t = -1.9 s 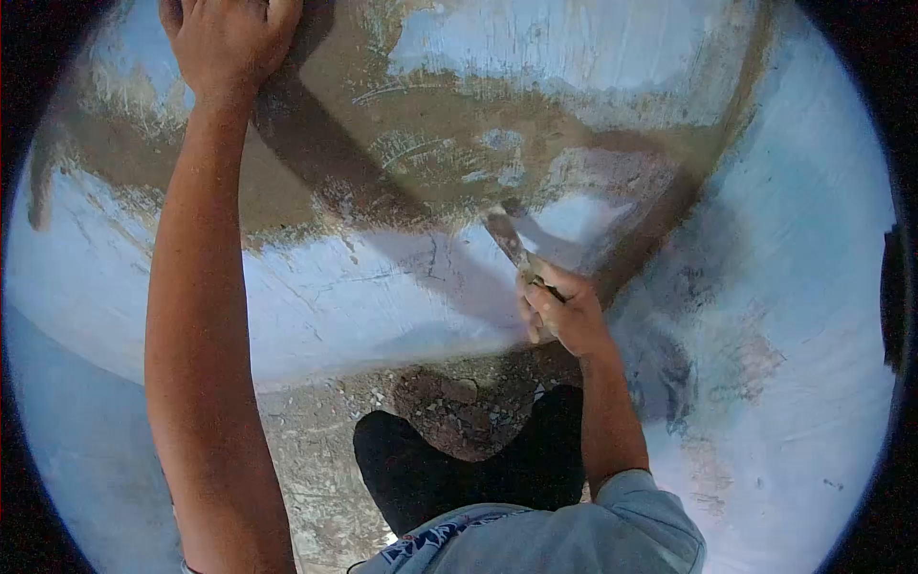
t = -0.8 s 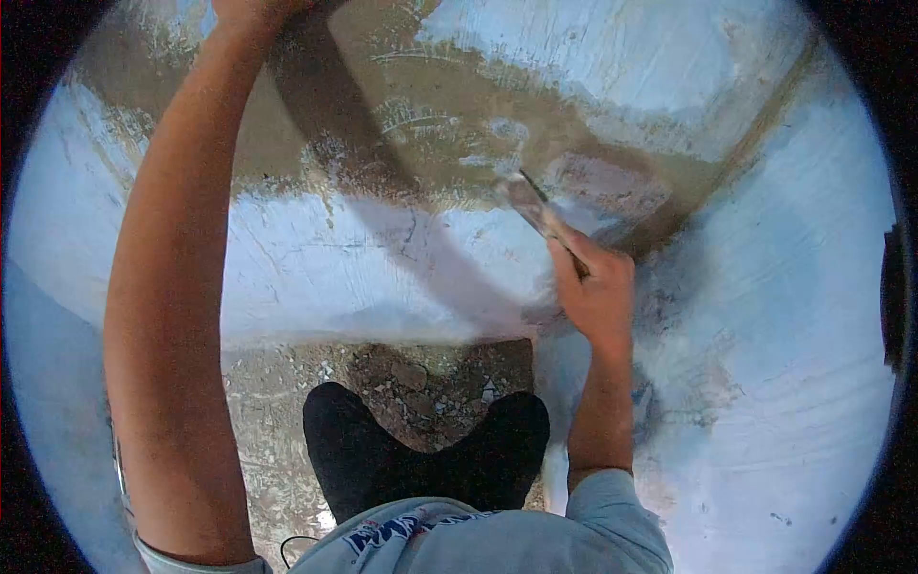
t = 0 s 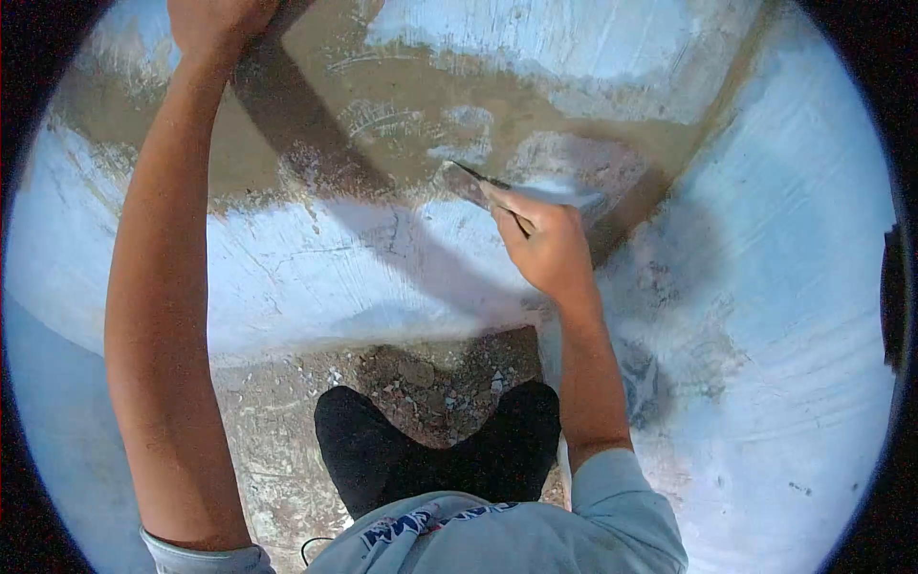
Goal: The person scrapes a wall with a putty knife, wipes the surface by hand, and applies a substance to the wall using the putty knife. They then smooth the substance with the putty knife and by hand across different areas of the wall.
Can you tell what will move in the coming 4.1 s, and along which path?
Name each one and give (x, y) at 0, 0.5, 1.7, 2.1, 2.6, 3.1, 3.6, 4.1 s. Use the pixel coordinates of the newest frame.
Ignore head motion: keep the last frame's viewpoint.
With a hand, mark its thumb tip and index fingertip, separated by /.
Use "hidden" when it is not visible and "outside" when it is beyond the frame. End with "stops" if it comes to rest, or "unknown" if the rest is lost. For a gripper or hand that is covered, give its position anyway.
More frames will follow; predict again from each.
putty knife with wooden handle: (496, 202) (529, 215) (537, 206) (542, 206) (498, 201) (503, 198) (539, 224) (487, 207)
right hand: (503, 216)/(494, 192) (531, 226)/(524, 198) (541, 217)/(528, 191) (533, 212)/(521, 189) (507, 220)/(494, 195) (512, 211)/(501, 187) (533, 228)/(524, 201) (500, 219)/(491, 190)

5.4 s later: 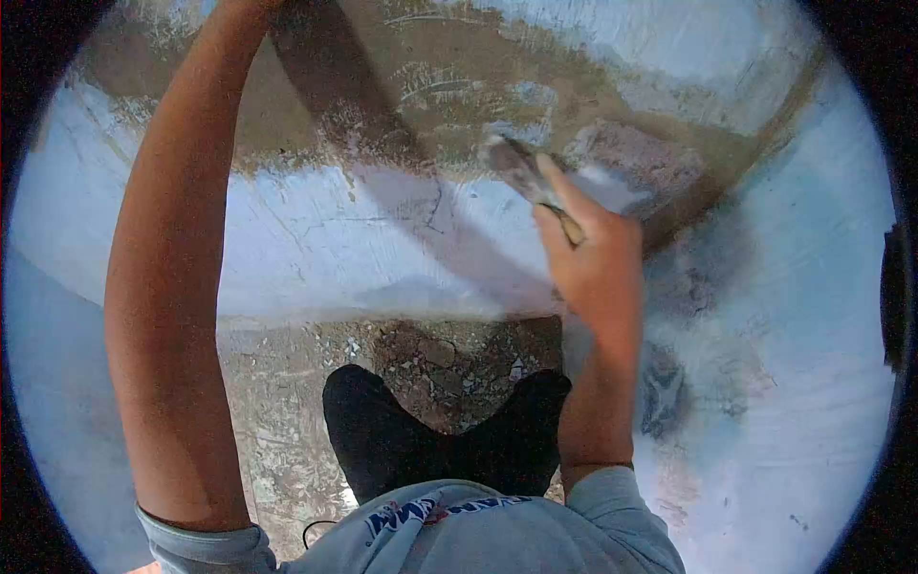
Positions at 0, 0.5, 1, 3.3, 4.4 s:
putty knife with wooden handle: (546, 198) (529, 183) (564, 190) (508, 167) (492, 298)
right hand: (525, 203)/(514, 166) (543, 197)/(542, 172) (552, 196)/(548, 166) (504, 179)/(503, 151) (492, 321)/(495, 280)

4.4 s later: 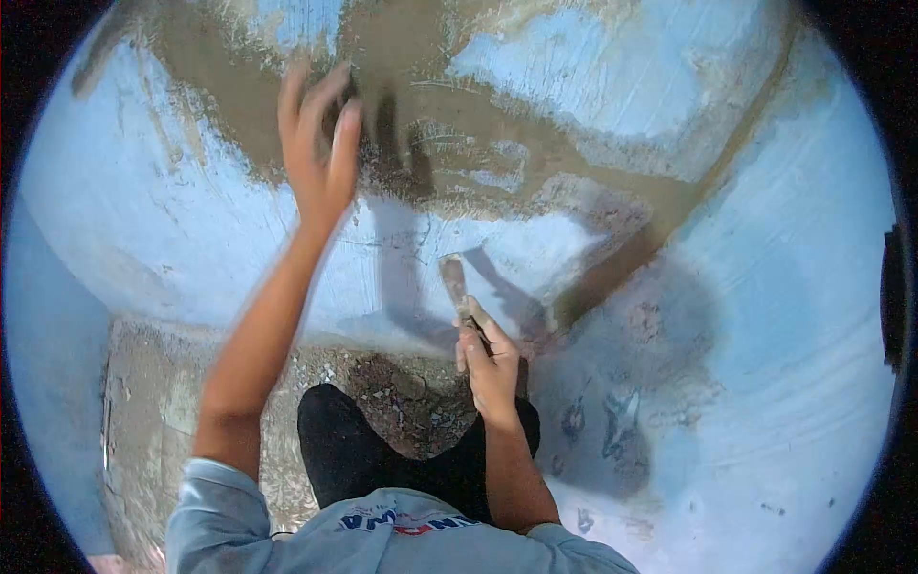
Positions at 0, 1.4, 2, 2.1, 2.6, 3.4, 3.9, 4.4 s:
putty knife with wooden handle: (466, 313) (512, 220) (513, 210) (507, 214) (512, 216) (494, 215) (480, 216) (495, 216)
left hand: (361, 110)/(348, 77) (469, 190)/(489, 192) (459, 185)/(481, 184) (457, 186)/(479, 184) (466, 189)/(487, 190) (449, 186)/(472, 187) (436, 190)/(459, 188) (445, 189)/(469, 189)
right hand: (466, 331)/(470, 299) (520, 232)/(510, 212) (514, 223)/(505, 202) (507, 221)/(493, 201) (514, 228)/(502, 209) (495, 223)/(484, 203) (484, 224)/(476, 202) (492, 225)/(483, 211)

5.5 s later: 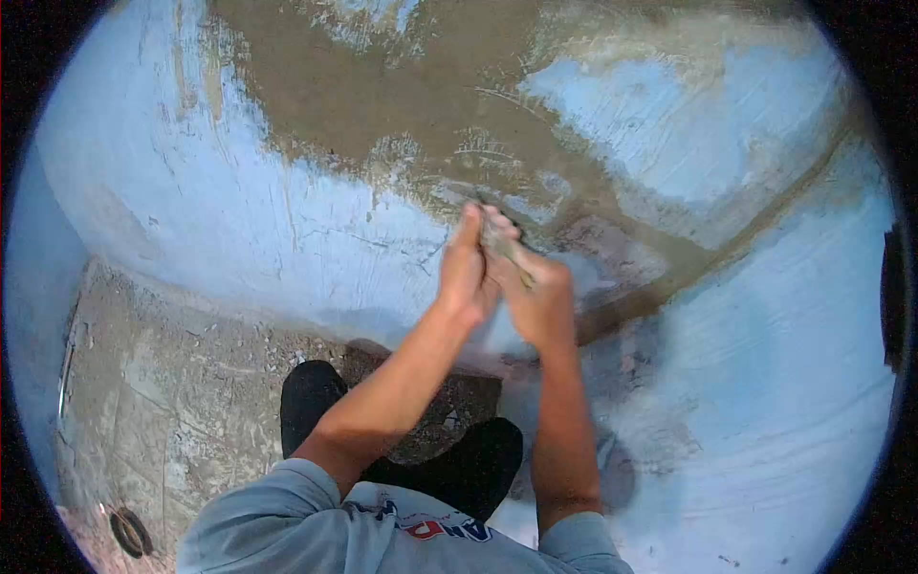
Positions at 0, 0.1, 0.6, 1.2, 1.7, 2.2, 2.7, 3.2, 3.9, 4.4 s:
putty knife with wooden handle: (506, 250) (507, 250) (509, 293) (545, 270) (561, 280) (541, 260) (518, 261) (538, 273) (554, 275) (529, 272)
left hand: (466, 207)/(490, 214) (466, 204)/(490, 212) (480, 253)/(502, 262) (509, 239)/(534, 244) (532, 244)/(555, 254) (508, 228)/(537, 237) (484, 229)/(511, 238) (507, 240)/(533, 251) (519, 241)/(545, 256) (494, 237)/(523, 253)
right hand: (503, 260)/(497, 237) (504, 257)/(497, 236) (509, 306)/(508, 282) (551, 281)/(544, 262) (563, 291)/(561, 271) (550, 273)/(544, 251) (525, 272)/(518, 251) (543, 287)/(540, 265) (557, 284)/(549, 259) (528, 283)/(523, 258)

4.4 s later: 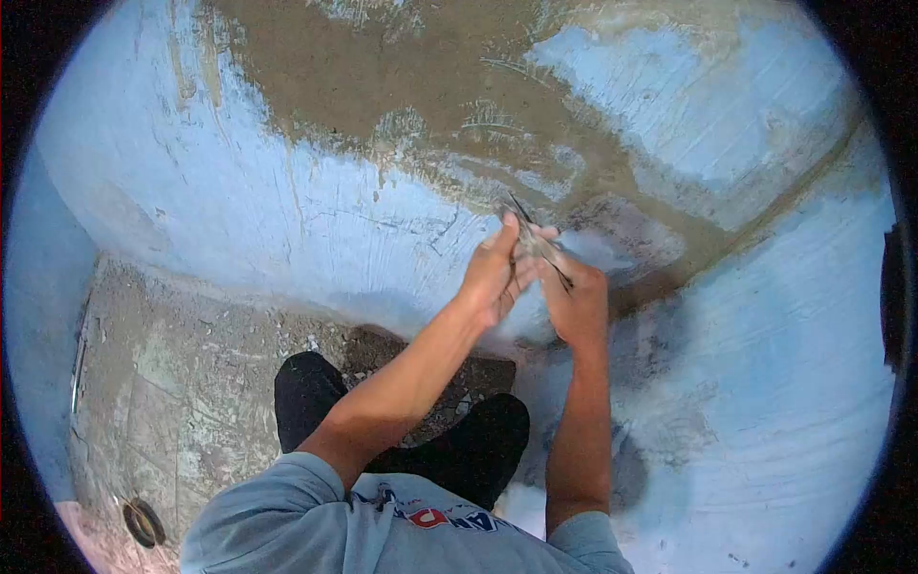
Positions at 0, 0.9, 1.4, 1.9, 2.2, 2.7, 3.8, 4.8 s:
putty knife with wooden handle: (542, 251) (520, 256) (550, 276) (454, 240) (581, 271) (558, 266) (584, 309) (593, 263)
left hand: (505, 214)/(536, 231) (479, 214)/(510, 230) (522, 240)/(558, 258) (420, 212)/(461, 218) (540, 232)/(572, 248) (523, 226)/(557, 245) outside outside
right hand: (541, 262)/(536, 236) (514, 259)/(507, 235) (553, 288)/(551, 263) (467, 253)/(463, 235) (575, 283)/(569, 261) (553, 273)/(548, 250) (582, 314)/(588, 285) (590, 270)/(581, 244)

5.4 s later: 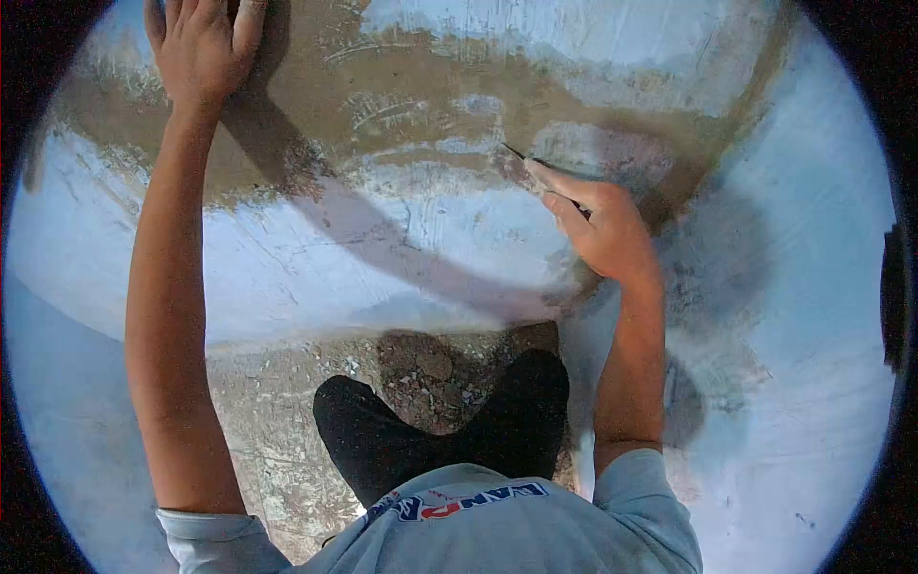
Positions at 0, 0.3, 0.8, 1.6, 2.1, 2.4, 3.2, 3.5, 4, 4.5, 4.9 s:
putty knife with wooden handle: (551, 191) (508, 189) (535, 185) (426, 379) (473, 369) (524, 315) (550, 158) (532, 165) (512, 162) (546, 160) (555, 172)
left hand: outside outside outside (514, 128)/(492, 43) (432, 102)/(460, 23) unknown
right hand: (534, 199)/(515, 167) (503, 198)/(486, 164) (533, 196)/(522, 161) (413, 388)/(404, 374) (470, 362)/(470, 350) (531, 318)/(524, 300) (518, 135)/(525, 128) (494, 136)/(495, 137) (483, 132)/(488, 135) (512, 136)/(512, 138) (513, 137)/(517, 139)

